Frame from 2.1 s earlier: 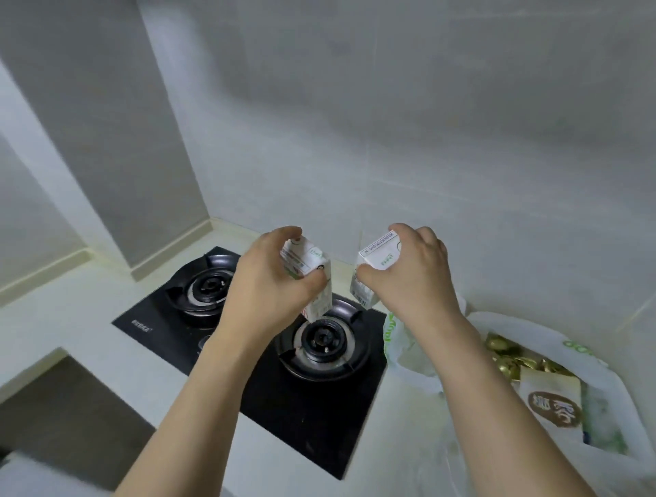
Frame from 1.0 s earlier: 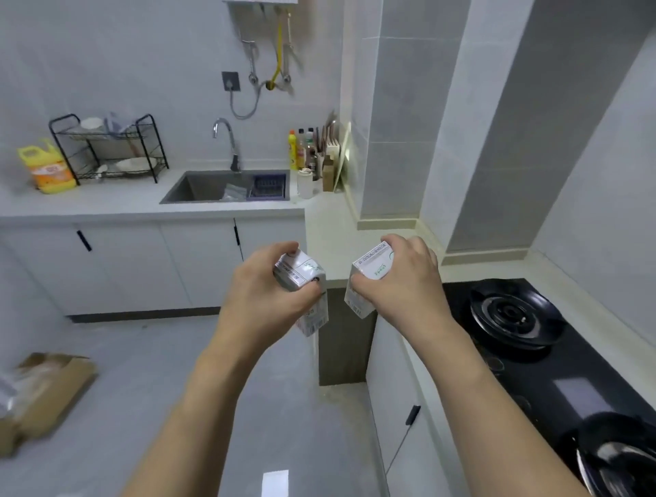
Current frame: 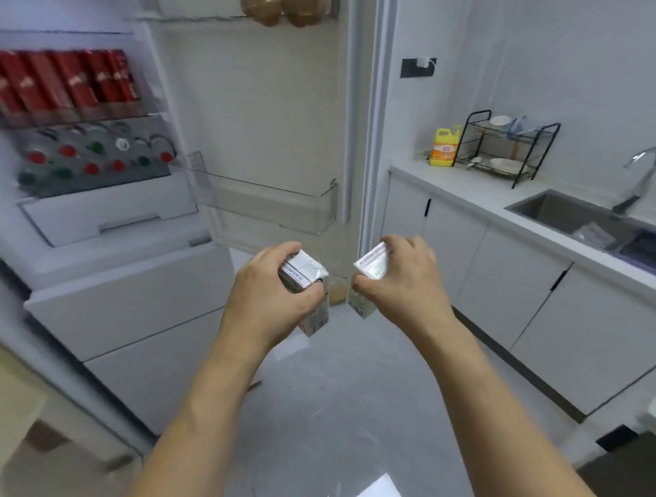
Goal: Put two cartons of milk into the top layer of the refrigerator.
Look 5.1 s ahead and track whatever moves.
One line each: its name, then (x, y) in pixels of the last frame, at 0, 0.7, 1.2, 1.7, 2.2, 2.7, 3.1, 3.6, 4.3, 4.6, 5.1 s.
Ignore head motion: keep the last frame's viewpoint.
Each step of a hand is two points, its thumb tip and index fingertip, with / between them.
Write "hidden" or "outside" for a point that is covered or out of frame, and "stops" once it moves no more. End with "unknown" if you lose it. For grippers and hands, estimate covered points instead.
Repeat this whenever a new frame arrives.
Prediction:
white and green milk carton: (309, 291) (144, 266) (138, 216) (120, 185) (73, 154) (63, 130) (21, 67) outside (11, 4) (24, 11) (33, 12)
white and green milk carton: (368, 277) (200, 247) (182, 203) (159, 173) (117, 149) (103, 123) (70, 63) outside (54, 10) (73, 15) (75, 15)
left hand: (317, 282)/(302, 242) (145, 257)/(123, 224) (139, 207)/(116, 181) (120, 174)/(96, 152) (74, 145)/(52, 123) (62, 120)/(42, 99) (19, 49)/outside outside outside outside outside
right hand: (359, 273)/(378, 240) (180, 241)/(199, 217) (164, 196)/(180, 179) (141, 166)/(150, 141) (97, 140)/(108, 121) (80, 110)/(99, 94) (46, 38)/(69, 23) outside outside outside outside

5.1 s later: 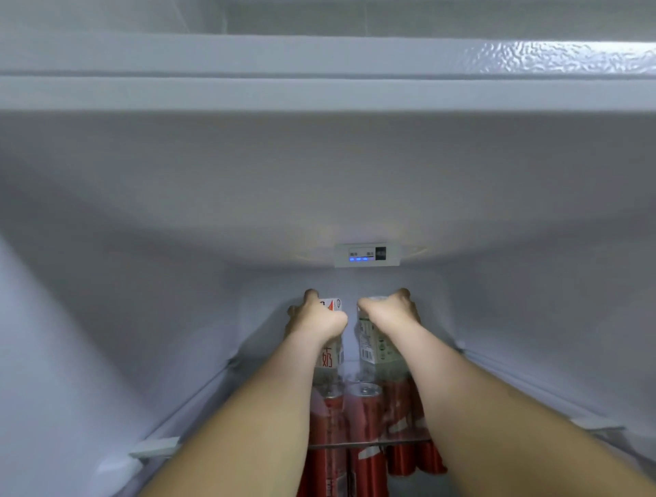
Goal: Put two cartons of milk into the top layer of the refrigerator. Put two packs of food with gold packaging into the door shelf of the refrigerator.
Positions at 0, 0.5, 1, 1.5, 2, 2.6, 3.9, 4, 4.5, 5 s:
white and green milk carton: (330, 333) (331, 330) (331, 332) (319, 341) (319, 341) (319, 341) (319, 341) (319, 341) hidden hidden
left hand: (332, 315)/(316, 296) (344, 318)/(318, 297) (344, 321)/(315, 298) (331, 315)/(299, 308) (346, 489)/(298, 381) outside unknown
right hand: (365, 306)/(390, 302) (363, 302)/(394, 298) (362, 305)/(394, 301) (397, 308)/(409, 322) (441, 488)/(447, 409) outside unknown

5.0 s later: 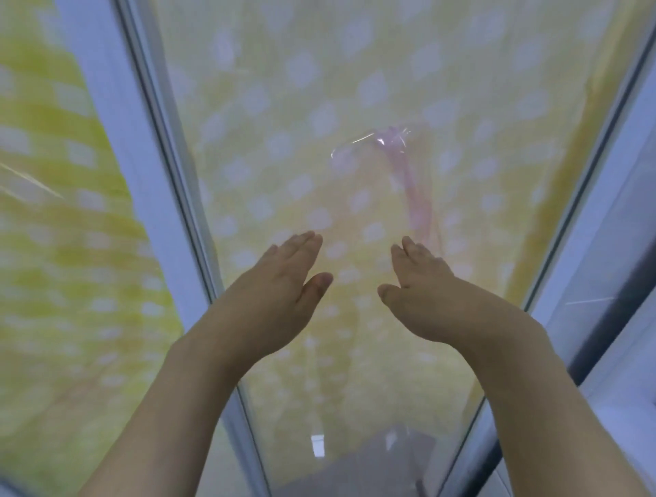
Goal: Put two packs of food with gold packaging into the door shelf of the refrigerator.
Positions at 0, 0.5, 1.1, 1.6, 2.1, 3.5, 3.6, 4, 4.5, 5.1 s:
left hand: (329, 267)/(323, 220) (110, 318)/(102, 257) unknown
right hand: (382, 277)/(392, 237) (199, 317)/(215, 265) outside unknown

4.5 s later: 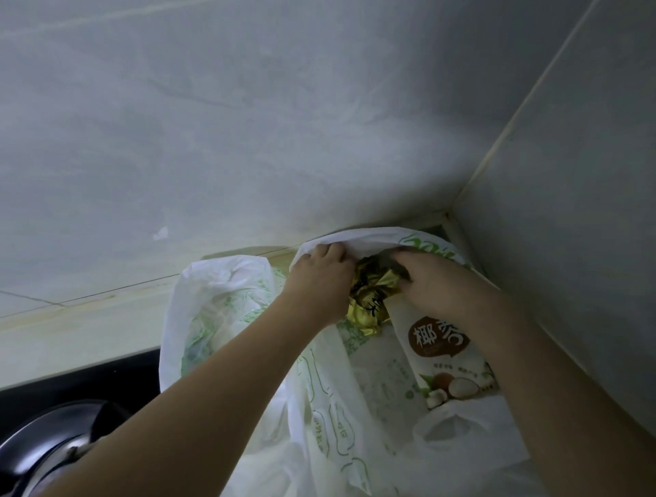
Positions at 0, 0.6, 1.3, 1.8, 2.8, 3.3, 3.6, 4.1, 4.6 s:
gold foil food pack: (362, 275) (353, 282) (347, 281) (344, 267) hidden hidden hidden hidden hidden
gold foil food pack: (370, 305) (363, 315) (358, 332) (364, 310) hidden hidden hidden hidden hidden
left hand: (345, 290)/(352, 263) (337, 289)/(334, 280) (351, 293)/(336, 278) (346, 291)/(333, 263) unknown
right hand: (396, 274)/(382, 252) (369, 307)/(372, 272) (360, 316)/(371, 292) (382, 291)/(376, 283) unknown

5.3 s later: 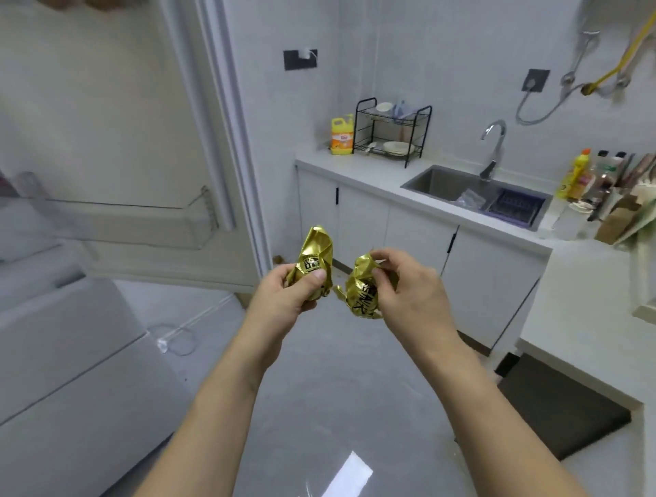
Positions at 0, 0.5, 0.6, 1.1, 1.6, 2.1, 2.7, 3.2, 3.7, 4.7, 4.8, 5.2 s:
gold foil food pack: (313, 263) (118, 270) (73, 277) outside outside outside outside (21, 158) (36, 186) (41, 204) (38, 204) (19, 206)
gold foil food pack: (363, 288) (112, 284) (56, 290) outside outside outside outside outside outside outside outside outside
left hand: (329, 270)/(319, 273) (136, 275)/(137, 275) (92, 282)/(96, 283) outside outside outside outside (38, 163)/(12, 163) (43, 183)/(11, 175) (25, 185)/(27, 181) (27, 185)/(26, 186) outside
right hand: (377, 269)/(369, 257) (195, 259)/(184, 250) (159, 262)/(147, 253) (18, 272)/(5, 265) (5, 224)/outside outside (14, 114)/(3, 102) (66, 158)/(61, 153) (70, 175)/(63, 170) (84, 193)/(74, 190) (81, 192)/(72, 189) (28, 173)/(47, 175)

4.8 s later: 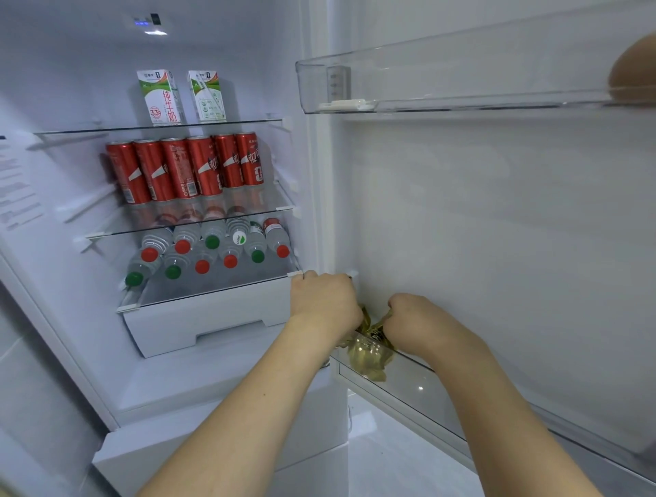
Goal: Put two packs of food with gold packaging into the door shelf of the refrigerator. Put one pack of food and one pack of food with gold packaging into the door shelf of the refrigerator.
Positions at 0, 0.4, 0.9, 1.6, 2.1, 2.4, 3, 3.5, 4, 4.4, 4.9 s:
gold foil food pack: (355, 330) (339, 331) hidden hidden hidden hidden hidden hidden hidden hidden hidden
gold foil food pack: (371, 351) (355, 345) (355, 345) (355, 345) hidden hidden hidden hidden hidden hidden hidden
left hand: (345, 299)/(339, 296) (328, 284)/(313, 263) (216, 295)/(191, 265) (23, 370)/outside outside unknown
right hand: (396, 319)/(398, 323) (362, 295)/(370, 293) (247, 295)/(259, 255) (78, 357)/(81, 313) outside outside unknown

